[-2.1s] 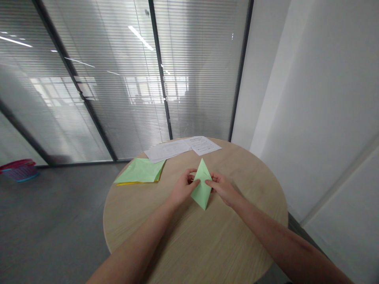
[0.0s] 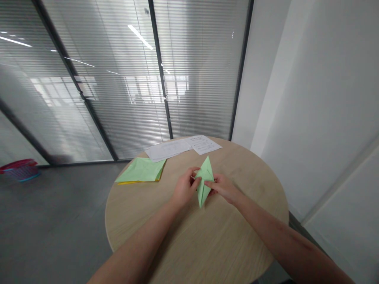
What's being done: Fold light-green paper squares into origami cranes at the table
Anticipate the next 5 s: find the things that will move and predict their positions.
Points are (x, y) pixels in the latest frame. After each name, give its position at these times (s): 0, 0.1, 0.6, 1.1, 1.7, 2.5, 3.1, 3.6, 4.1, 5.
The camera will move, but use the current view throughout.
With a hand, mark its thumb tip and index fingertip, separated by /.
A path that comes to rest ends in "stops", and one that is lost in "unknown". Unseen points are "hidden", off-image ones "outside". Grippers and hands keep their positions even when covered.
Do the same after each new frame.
folded light-green origami paper: (205, 181) (205, 181) (209, 175) (212, 172) (216, 168) (199, 177) (196, 175) (190, 170) (200, 181) (203, 179)
left hand: (200, 179)/(200, 170) (201, 179)/(200, 170) (205, 181)/(204, 189) (209, 189)/(205, 197) (205, 189)/(205, 194) (199, 175)/(199, 177) (198, 175)/(198, 179) (192, 170)/(191, 173) (202, 181)/(200, 175) (200, 179)/(202, 179)
right hand: (205, 183)/(202, 183) (204, 182)/(202, 183) (209, 176)/(207, 176) (213, 172)/(211, 172) (216, 170)/(214, 170) (207, 178)/(205, 182) (206, 180)/(206, 185) (204, 186)/(206, 191) (207, 180)/(209, 172) (209, 179)/(209, 177)

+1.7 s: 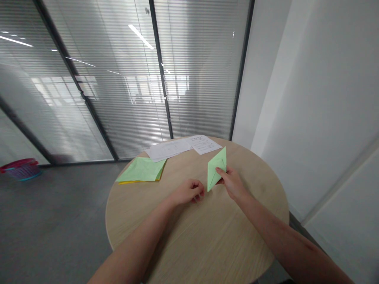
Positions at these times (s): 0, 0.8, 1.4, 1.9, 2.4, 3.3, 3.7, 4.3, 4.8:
folded light-green origami paper: (216, 168) (199, 176) (197, 174) (190, 170) (200, 181) (203, 179) stops
left hand: (206, 188)/(205, 194) (200, 175)/(199, 177) (199, 175)/(198, 179) (192, 169)/(192, 172) (202, 180)/(200, 175) (200, 178)/(203, 178) (201, 178)/(196, 167) (198, 174)/(199, 178) (201, 175)/(199, 179)
right hand: (216, 169)/(214, 170) (208, 178)/(206, 181) (206, 179)/(206, 185) (204, 186)/(206, 190) (207, 179)/(210, 172) (209, 178)/(209, 177) (210, 177)/(210, 176) (209, 175)/(207, 178) (207, 178)/(204, 180)

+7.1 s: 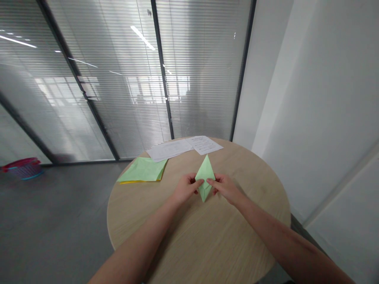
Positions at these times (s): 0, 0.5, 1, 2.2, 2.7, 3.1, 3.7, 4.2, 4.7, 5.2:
left hand: (204, 181)/(203, 183) (201, 176)/(200, 183) (206, 184)/(205, 188) (199, 177)/(198, 181) (199, 176)/(197, 182) (205, 183)/(203, 187) (205, 183)/(204, 186) (200, 180)/(198, 167) (197, 172)/(196, 173) (196, 172)/(198, 170)
right hand: (207, 181)/(205, 183) (208, 179)/(205, 183) (210, 177)/(206, 180) (211, 177)/(207, 183) (211, 177)/(208, 181) (208, 181)/(208, 182) (207, 183)/(205, 180) (207, 181)/(204, 174) (209, 178)/(205, 176) (209, 179)/(208, 169)

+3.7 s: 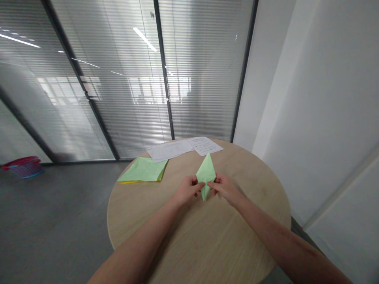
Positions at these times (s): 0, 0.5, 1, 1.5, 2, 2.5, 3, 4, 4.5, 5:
folded light-green origami paper: (206, 175) (204, 176) (204, 176) (202, 173) (203, 175) (204, 175) (206, 175) (208, 181) stops
left hand: (205, 184)/(204, 187) (200, 180)/(198, 167) (198, 173)/(197, 174) (197, 173)/(199, 171) (204, 180)/(201, 170) (200, 181)/(198, 168) (199, 186)/(201, 167) (196, 174)/(206, 172) (204, 179)/(207, 174) (202, 177)/(202, 170)
right hand: (207, 184)/(205, 180) (207, 182)/(205, 175) (209, 179)/(205, 176) (210, 180)/(209, 170) (207, 185)/(210, 174) (211, 186)/(209, 173) (215, 178)/(213, 168) (210, 178)/(208, 177) (210, 179)/(209, 174) unknown

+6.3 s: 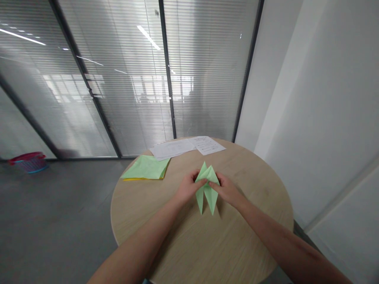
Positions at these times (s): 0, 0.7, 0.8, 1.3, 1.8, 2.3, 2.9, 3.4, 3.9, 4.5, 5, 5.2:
folded light-green origami paper: (207, 185) (206, 186) (206, 186) (203, 189) (200, 189) (199, 189) (201, 191) (201, 192) (201, 193) (205, 185) stops
left hand: (208, 180)/(206, 174) (206, 179)/(206, 177) (205, 179)/(205, 177) (200, 172)/(201, 178) (199, 171)/(198, 177) (199, 171)/(199, 174) (195, 167)/(198, 173) (198, 169)/(200, 173) (198, 169)/(201, 173) (204, 175)/(202, 184) (209, 181)/(208, 184) (208, 180)/(207, 183)
right hand: (209, 183)/(208, 178) (209, 184)/(206, 179) (209, 184)/(207, 177) (209, 188)/(206, 179) (208, 183)/(206, 178) (204, 188)/(202, 178) (203, 191)/(201, 185) (204, 192)/(203, 190) (204, 187)/(206, 193) (207, 183)/(206, 184) (209, 179)/(206, 186) (207, 183)/(205, 185)

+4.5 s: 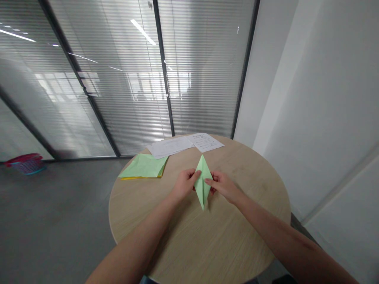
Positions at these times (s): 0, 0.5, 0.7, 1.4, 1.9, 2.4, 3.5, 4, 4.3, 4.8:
folded light-green origami paper: (203, 181) (205, 182) (204, 181) (203, 177) (201, 177) (199, 174) (204, 180) (201, 181) (202, 182) (201, 190)
right hand: (205, 180)/(204, 180) (207, 176)/(204, 182) (205, 179)/(203, 181) (206, 181)/(204, 177) (207, 180)/(204, 171) (210, 178)/(206, 166) (206, 180)/(210, 175) (206, 179)/(206, 179) (204, 182)/(206, 182) (201, 189)/(200, 189)

